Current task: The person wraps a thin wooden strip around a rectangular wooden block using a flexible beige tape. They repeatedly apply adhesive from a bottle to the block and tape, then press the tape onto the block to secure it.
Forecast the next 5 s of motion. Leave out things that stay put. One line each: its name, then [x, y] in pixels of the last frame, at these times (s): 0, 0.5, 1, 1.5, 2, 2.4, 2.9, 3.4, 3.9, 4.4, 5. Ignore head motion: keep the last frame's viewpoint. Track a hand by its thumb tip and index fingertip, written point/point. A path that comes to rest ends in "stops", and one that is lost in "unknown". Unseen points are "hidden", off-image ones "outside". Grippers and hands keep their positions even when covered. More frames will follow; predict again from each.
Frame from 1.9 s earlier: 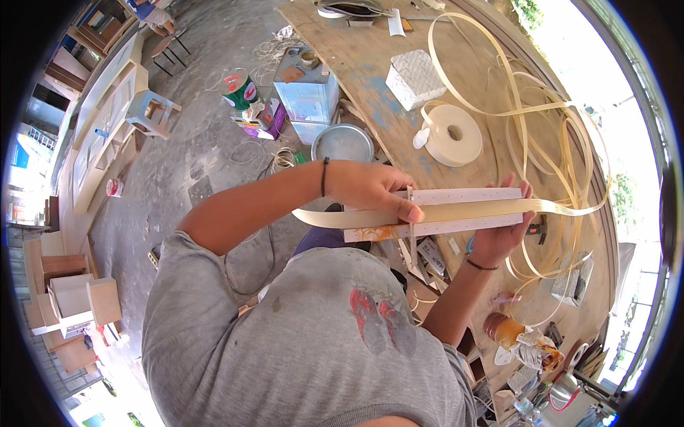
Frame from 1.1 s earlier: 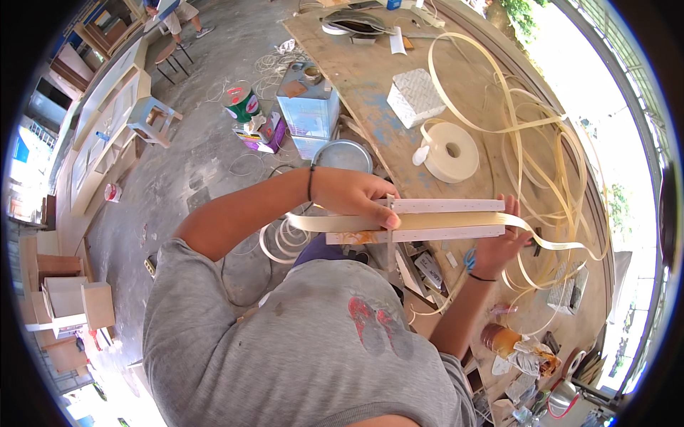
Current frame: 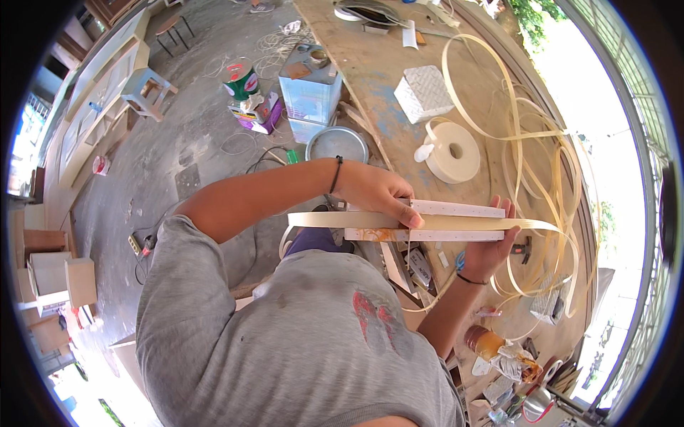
pale wooden channel block: [427, 222] [407, 229] [430, 226] [434, 235] [409, 230] [439, 229] [423, 246] [408, 223] [435, 242] [403, 252] [438, 228]
long beige edge banding strip: [470, 223] [461, 239] [470, 230] [480, 237] [457, 233] [476, 230] [466, 245] [455, 217] [473, 242] [454, 253] [471, 226]
thin flat metal blade: [409, 237] [362, 239] [407, 241] [403, 250] [380, 245] [421, 247] [389, 260] [383, 241] [412, 257] [369, 261] [417, 247]
left hand: [417, 224]/[407, 215] [370, 226]/[374, 220] [414, 231]/[406, 218] [410, 241]/[408, 227] [385, 234]/[380, 220] [430, 238]/[418, 225] [392, 250]/[395, 237] [386, 227]/[384, 214] [417, 247]/[413, 236] [372, 254]/[377, 240] [422, 240]/[412, 223]
right hand: [522, 231]/[511, 205] [580, 274]/[580, 257] [520, 244]/[517, 218] [538, 252]/[537, 234] [542, 262]/[532, 235] [515, 240]/[508, 215] [554, 260]/[550, 248] [544, 259]/[530, 232] [521, 250]/[520, 229] [576, 267]/[573, 252] [518, 231]/[511, 207]

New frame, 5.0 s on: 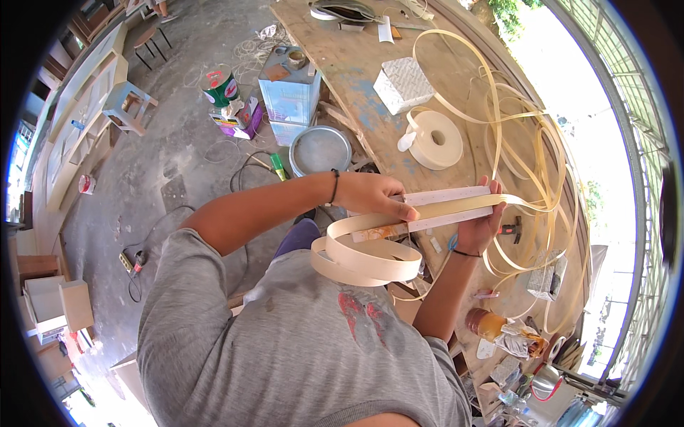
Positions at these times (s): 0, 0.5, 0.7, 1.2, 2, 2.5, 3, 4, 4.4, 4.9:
pale wooden channel block: [427, 210] [416, 227] [417, 220] [443, 212] [416, 232] [405, 219] [417, 216] [391, 225] [393, 224] [408, 219]
long beige edge banding strip: [460, 205] [457, 225] [459, 226] [462, 214] [454, 237] [448, 205] [454, 218] [455, 223] [452, 220] [455, 209]
thin flat metal blade: [408, 230] [386, 246] [379, 212] [376, 222] [370, 239] [401, 242] [407, 248] [370, 244] [386, 241] [395, 237]
left hand: [412, 220]/[401, 208] [389, 238]/[385, 222] [382, 234]/[380, 222] [413, 231]/[398, 219] [372, 259]/[375, 226] [388, 213]/[386, 213] [400, 219]/[396, 214] [375, 233]/[369, 222] [395, 230]/[373, 225] [406, 224]/[383, 217]
right hand: [506, 206]/[497, 184] [554, 224]/[551, 210] [558, 229]/[552, 210] [514, 217]/[505, 193] [575, 227]/[573, 215] [515, 213]/[496, 190] [507, 209]/[498, 192] [565, 214]/[562, 204] [543, 212]/[529, 199] [494, 207]/[485, 188]

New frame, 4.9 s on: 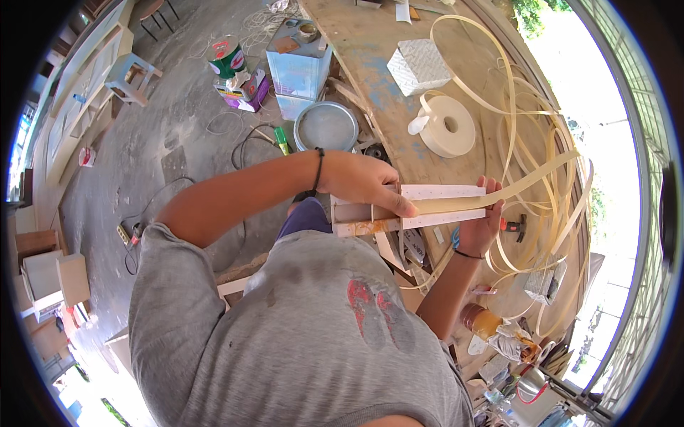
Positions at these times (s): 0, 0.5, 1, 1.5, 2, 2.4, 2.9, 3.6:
pale wooden channel block: [415, 208] [417, 210] [418, 212] [418, 208] [422, 209] [432, 208] [438, 205] [440, 206]
long beige edge banding strip: [465, 203] [469, 201] [469, 203] [469, 195] [471, 197] [477, 195] [482, 193] [485, 195]
thin flat metal blade: [401, 227] [400, 229] [400, 230] [410, 230] [412, 229] [421, 227] [428, 222] [429, 224]
left hand: [414, 215]/[388, 203] [409, 217]/[391, 205] [410, 223]/[389, 207] [422, 215]/[392, 208] [426, 222]/[407, 207] [431, 218]/[409, 208] [439, 212]/[414, 204] [439, 213]/[415, 208]
right hand: [503, 204]/[496, 183] [515, 203]/[511, 186] [528, 202]/[523, 187] [522, 200]/[511, 173] [501, 195]/[491, 176] [505, 194]/[496, 177] [511, 192]/[502, 177] [514, 196]/[507, 179]

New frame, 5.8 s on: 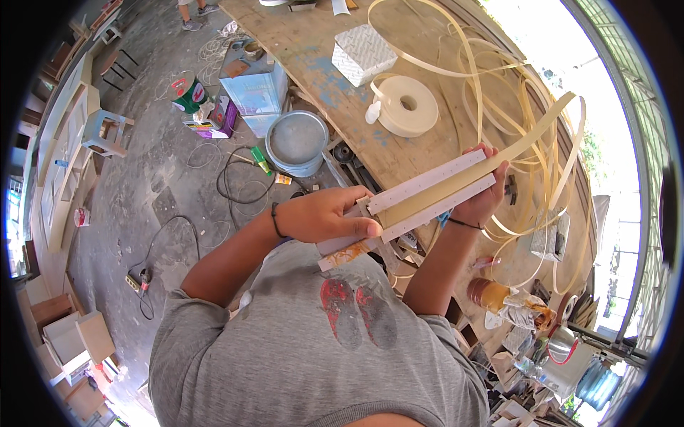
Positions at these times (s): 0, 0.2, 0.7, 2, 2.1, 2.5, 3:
pale wooden channel block: [408, 208] [408, 208] [409, 208] [391, 197] [390, 188] [393, 193] [383, 188]
long beige edge banding strip: [460, 181] [462, 180] [461, 181] [443, 165] [438, 152] [444, 163] [439, 164]
thin flat metal blade: [378, 235] [378, 236] [374, 239] [379, 221] [381, 214] [387, 215] [370, 197]
left hand: [377, 231]/[379, 213] [377, 231]/[379, 213] [373, 232]/[377, 213] [378, 189]/[363, 198] [379, 186]/[366, 194] [388, 216]/[382, 202] [364, 215]/[365, 188]
right hand: [508, 166]/[493, 151] [508, 166]/[493, 151] [511, 166]/[496, 151] [473, 163]/[452, 154] [468, 169]/[452, 165] [394, 230]/[403, 226] [376, 215]/[381, 217]

